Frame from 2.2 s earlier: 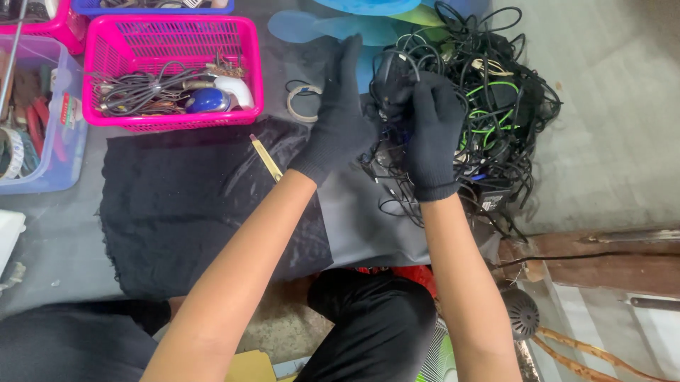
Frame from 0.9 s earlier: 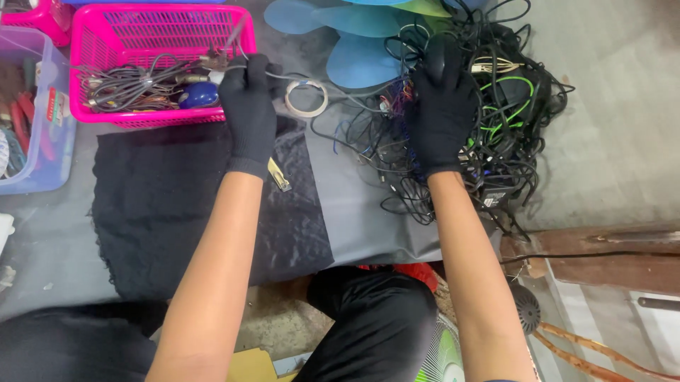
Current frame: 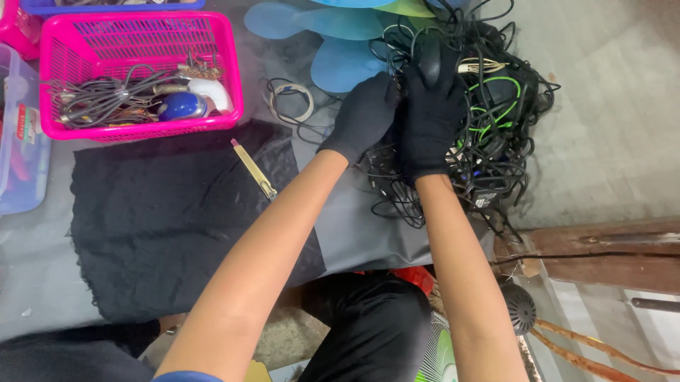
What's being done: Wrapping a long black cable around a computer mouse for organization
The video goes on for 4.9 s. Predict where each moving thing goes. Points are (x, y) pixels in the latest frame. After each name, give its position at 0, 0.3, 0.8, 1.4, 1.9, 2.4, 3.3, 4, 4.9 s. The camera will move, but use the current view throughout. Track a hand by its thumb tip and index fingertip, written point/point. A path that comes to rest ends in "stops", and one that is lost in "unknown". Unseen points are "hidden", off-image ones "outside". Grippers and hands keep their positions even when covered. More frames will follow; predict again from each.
black wired computer mouse: (430, 58) (449, 54) (448, 55) (448, 61) (453, 52) (447, 56) (477, 55) (465, 57) (432, 75)
left hand: (394, 84)/(388, 94) (372, 93)/(371, 112) (311, 97)/(313, 108) (376, 89)/(382, 83) (379, 89)/(370, 116) (314, 76)/(321, 98) (400, 58)/(385, 81) (361, 77)/(326, 96) (308, 22)/(334, 38)
right hand: (403, 93)/(408, 66) (411, 92)/(415, 66) (400, 83)/(413, 69) (411, 95)/(415, 81) (415, 87)/(443, 68) (418, 97)/(418, 85) (431, 90)/(461, 55) (450, 90)/(482, 61) (435, 93)/(453, 66)

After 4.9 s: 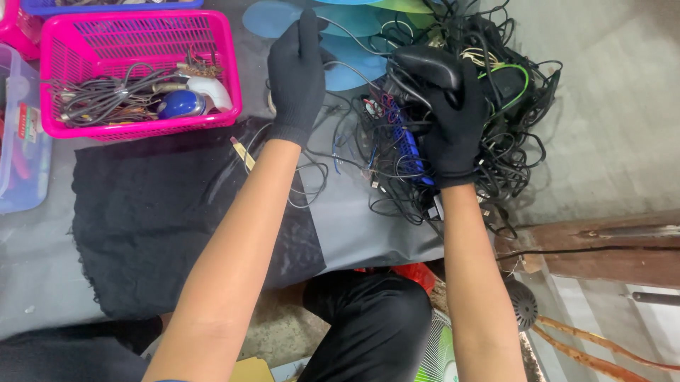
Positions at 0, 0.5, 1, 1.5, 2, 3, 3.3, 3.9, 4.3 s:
black wired computer mouse: (428, 67) (327, 71) (313, 104) (301, 134) stops
left hand: (304, 15)/(331, 32) (295, 23)/(320, 48) (317, 97)/(286, 66) (402, 132)/(398, 121) (397, 90)/(403, 97) (359, 80)/(363, 86) (365, 75)/(383, 84) (283, 42)/(287, 58) (293, 55)/(296, 88)
right hand: (433, 86)/(451, 58) (426, 98)/(424, 83) (428, 91)/(427, 77) (443, 112)/(433, 75) (472, 95)/(478, 59) (401, 97)/(458, 46) (411, 90)/(427, 45) (412, 88)/(421, 71) (348, 167)/(356, 122)

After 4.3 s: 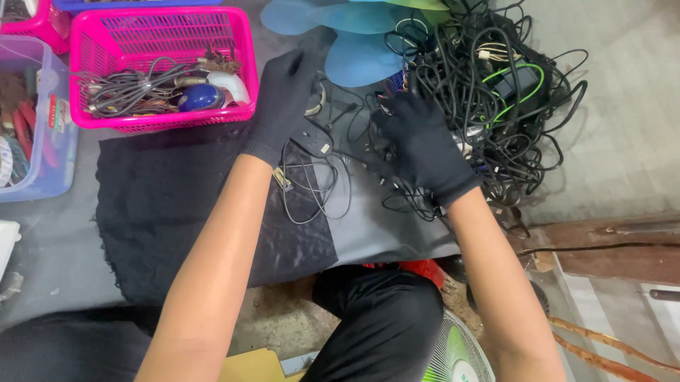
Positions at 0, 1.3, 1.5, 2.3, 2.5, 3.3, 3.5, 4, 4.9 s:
black wired computer mouse: (312, 138) (312, 138) (312, 138) (312, 138) (312, 138) (312, 138) (312, 138) (312, 138) (211, 154)
left hand: (314, 50)/(315, 83) (320, 141)/(301, 130) (298, 151)/(296, 133) (299, 147)/(301, 131) (299, 148)/(302, 133) (381, 178)/(362, 141) (384, 180)/(366, 145) (375, 172)/(349, 146) (239, 155)/(225, 135)
right hand: (364, 162)/(373, 118) (323, 140)/(323, 112) (318, 142)/(308, 116) (323, 141)/(310, 120) (341, 136)/(327, 117) (389, 205)/(371, 156) (391, 190)/(371, 159) (391, 170)/(373, 143) (272, 141)/(286, 117)

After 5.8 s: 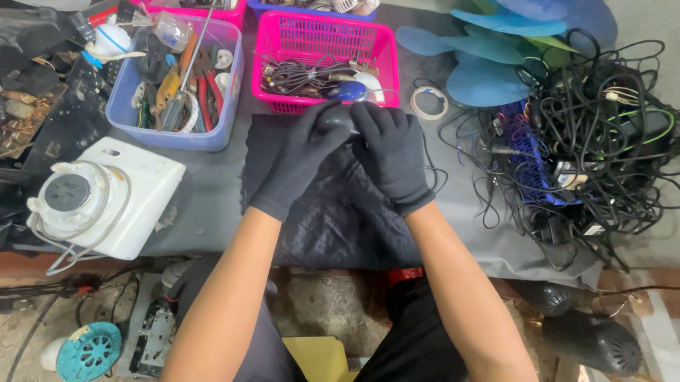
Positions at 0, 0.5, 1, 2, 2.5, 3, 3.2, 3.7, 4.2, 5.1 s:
black wired computer mouse: (340, 120) (350, 123) (352, 122) (347, 125) (372, 126) (383, 118) (381, 117) (381, 115) (353, 124) (356, 142)
left hand: (353, 129)/(343, 101) (348, 141)/(341, 101) (355, 129)/(346, 96) (355, 139)/(343, 106) (370, 136)/(350, 114) (370, 150)/(369, 115) (373, 148)/(368, 111) (373, 147)/(370, 110) (348, 113)/(351, 106) (352, 117)/(357, 111)
right hand: (359, 142)/(351, 103) (378, 117)/(374, 110) (374, 119)/(373, 111) (374, 109)/(374, 107) (353, 125)/(396, 98) (364, 111)/(401, 88) (363, 111)/(397, 85) (370, 116)/(391, 87) (337, 143)/(361, 95) (362, 116)/(363, 121)

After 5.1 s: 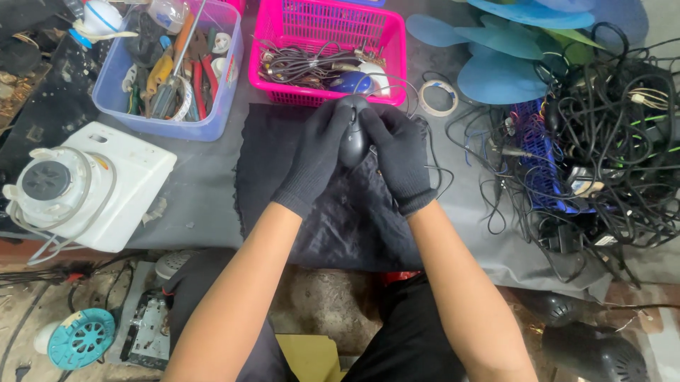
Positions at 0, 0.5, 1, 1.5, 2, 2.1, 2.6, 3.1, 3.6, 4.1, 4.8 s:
black wired computer mouse: (353, 135) (344, 134) (350, 136) (299, 113) stops
left hand: (348, 108)/(355, 101) (345, 119)/(337, 114) (349, 124)/(339, 135) (379, 167)/(388, 111) (321, 101)/(335, 82) (314, 99)/(330, 81) (315, 92)/(327, 81) (314, 95)/(326, 78) (313, 92)/(322, 80) (301, 88)/(322, 80) (281, 88)/(291, 69)
right hand: (360, 107)/(360, 112) (404, 133)/(420, 135) (427, 116)/(422, 123) (415, 107)/(408, 93) (398, 140)/(400, 149) (381, 157)/(395, 144) (389, 160)/(395, 152) (402, 153)/(402, 149) (428, 102)/(426, 79) (378, 87)/(363, 72) (448, 90)/(388, 103)

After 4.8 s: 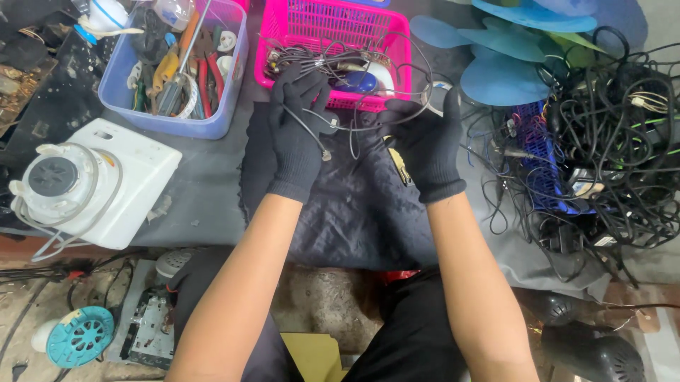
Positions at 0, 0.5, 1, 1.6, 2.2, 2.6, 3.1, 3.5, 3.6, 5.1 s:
left hand: (288, 88)/(298, 69) (277, 88)/(286, 70) (303, 93)/(338, 84) (360, 113)/(363, 96) (358, 102)/(357, 66) (359, 97)/(364, 87) (367, 100)/(370, 88) (365, 102)/(367, 88) (363, 103)/(363, 90) (334, 76)/(343, 62)
right hand: (454, 92)/(394, 104) (342, 144)/(341, 120) (391, 95)/(385, 106) (418, 91)/(409, 94) (398, 95)/(395, 97) (436, 83)/(426, 94) (372, 115)/(366, 96) (378, 108)/(380, 105) (382, 107)/(385, 105) (394, 103)/(395, 92)

